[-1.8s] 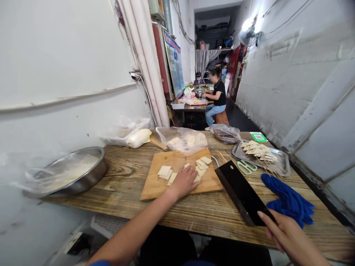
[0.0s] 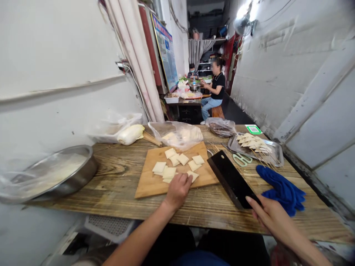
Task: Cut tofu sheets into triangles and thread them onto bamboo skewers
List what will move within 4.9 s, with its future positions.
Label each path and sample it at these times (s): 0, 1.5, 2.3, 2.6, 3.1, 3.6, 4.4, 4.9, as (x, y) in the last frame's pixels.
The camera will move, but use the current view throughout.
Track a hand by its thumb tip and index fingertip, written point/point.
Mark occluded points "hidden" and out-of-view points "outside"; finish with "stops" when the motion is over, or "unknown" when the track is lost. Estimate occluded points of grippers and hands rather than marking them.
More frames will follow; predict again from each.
black cleaver with wooden handle: (234, 180) (207, 176) (203, 173) (205, 176) (222, 161) (227, 169) (219, 198) (212, 192)
left hand: (189, 181)/(194, 175) (188, 193)/(193, 182) (188, 193)/(192, 183) (188, 192)/(192, 183) (194, 166)/(193, 166) (201, 158)/(199, 159) (202, 170)/(201, 160) (201, 166)/(197, 163)
right hand: (246, 199)/(253, 212) (224, 179)/(231, 185) (219, 173)/(225, 177) (223, 177)/(229, 180) (238, 170)/(246, 178) (244, 179)/(253, 189) (240, 204)/(249, 214) (229, 196)/(235, 205)

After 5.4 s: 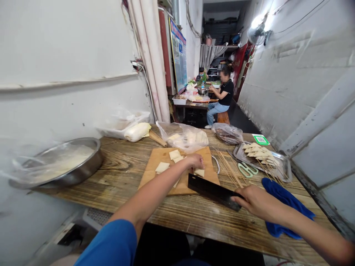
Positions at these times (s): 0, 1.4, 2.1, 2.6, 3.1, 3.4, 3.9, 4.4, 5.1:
black cleaver with wooden handle: (215, 192) (220, 177) (219, 178) (210, 175) (209, 176) (206, 177) stops
small stack of pale tofu sheets: (198, 172) hidden hidden hidden (202, 162) stops
left hand: (205, 170)/(203, 166) (199, 185)/(195, 176) (198, 189)/(192, 175) (192, 191)/(193, 183) (192, 192)/(195, 185) stops
right hand: (232, 195)/(239, 204) (233, 184)/(238, 192) (233, 185)/(239, 193) (226, 183)/(231, 190) (225, 182)/(232, 191) (223, 181)/(229, 188) (221, 176)/(227, 180) stops

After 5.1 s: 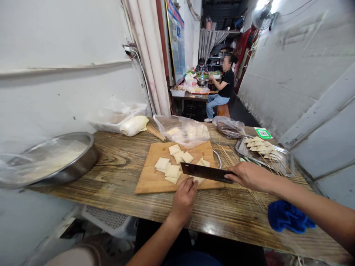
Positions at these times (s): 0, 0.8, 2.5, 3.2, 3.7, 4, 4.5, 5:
black cleaver with wooden handle: (207, 173) (208, 173) (232, 154) (237, 167) (227, 173) (220, 174) stops
small stack of pale tofu sheets: (198, 179) (197, 179) (208, 167) (205, 158) stops
small stack of pale tofu sheets: (187, 157) (187, 157) (187, 157) (190, 160) (200, 175) (202, 176) stops
left hand: (193, 190)/(199, 181) (193, 191)/(199, 181) (205, 172)/(206, 172) (193, 168)/(196, 161) (199, 181)/(199, 175) (202, 184)/(203, 181) (202, 186)/(206, 181) (202, 187)/(206, 181)
right hand: (225, 175)/(232, 179) (226, 175)/(233, 179) (251, 169)/(256, 180) (255, 185)/(260, 197) (243, 186)/(247, 195) (237, 184)/(241, 192) (237, 185)/(242, 192) (236, 183)/(243, 189)

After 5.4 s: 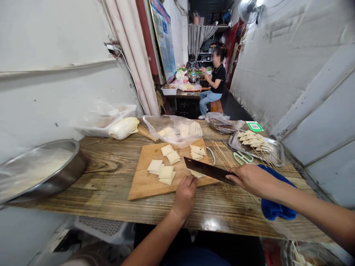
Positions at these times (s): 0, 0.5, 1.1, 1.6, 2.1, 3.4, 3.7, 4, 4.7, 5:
black cleaver with wooden handle: (210, 171) (211, 170) (208, 169) (224, 153) (227, 156) (221, 162) (208, 170) (203, 169) (200, 169) (198, 172)
small stack of pale tofu sheets: (197, 172) (197, 172) (196, 171) (197, 167) (195, 160) stops
thick stack of pale tofu sheets: (166, 174) (166, 174) (166, 174) (166, 174) (169, 175) (189, 176) stops
left hand: (196, 184)/(200, 178) (196, 184)/(200, 178) (195, 183)/(199, 178) (199, 175)/(199, 175) (167, 181)/(176, 162) (189, 185)/(190, 168) (184, 191)/(187, 183) (185, 188)/(187, 180) stops
right hand: (228, 175)/(235, 180) (228, 174)/(235, 180) (227, 176)/(234, 181) (237, 171)/(243, 184) (233, 171)/(237, 181) (231, 175)/(236, 189) (224, 181)/(228, 189) (217, 180)/(222, 189) stops

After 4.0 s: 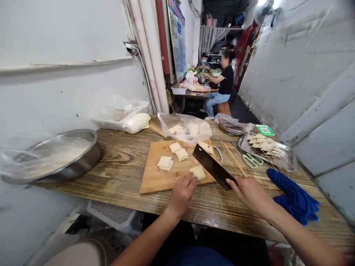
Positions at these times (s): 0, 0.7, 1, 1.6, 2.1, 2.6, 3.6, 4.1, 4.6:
black cleaver with wooden handle: (214, 167) (212, 167) (210, 170) (208, 171) (208, 170) (208, 171) (213, 150) (229, 157) (225, 161)
thick stack of pale tofu sheets: (197, 173) (196, 173) (197, 174) (196, 174) (196, 174) (196, 174) (197, 169) (201, 160) (199, 158)
left hand: (195, 185)/(197, 177) (193, 183)/(197, 177) (193, 184)/(198, 177) (194, 183)/(197, 176) (194, 183)/(197, 177) (193, 183)/(197, 177) (196, 180)/(199, 175) (197, 161)/(198, 158) (183, 162)/(189, 154)
right hand: (228, 180)/(232, 189) (227, 180)/(232, 189) (227, 181)/(232, 190) (225, 178)/(232, 186) (226, 177)/(232, 184) (225, 178)/(233, 184) (230, 165)/(235, 171) (240, 173)/(244, 187) (236, 176)/(240, 189)

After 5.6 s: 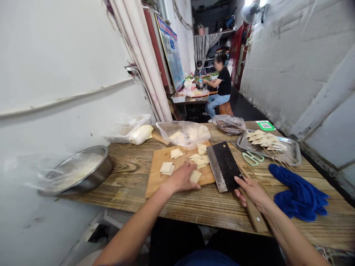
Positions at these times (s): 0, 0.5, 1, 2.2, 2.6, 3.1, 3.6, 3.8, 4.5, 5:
black cleaver with wooden handle: (225, 168) (223, 168) (224, 166) (221, 168) (209, 170) (203, 169) (203, 172) (201, 171) (203, 168) (202, 174)
right hand: (234, 177)/(238, 188) (233, 178)/(237, 189) (234, 177)/(239, 190) (235, 180)/(244, 196) (225, 178)/(232, 189) (216, 175)/(225, 185) (216, 177)/(224, 187) (215, 177)/(223, 187) (218, 176)/(225, 185) (215, 179)/(223, 188)

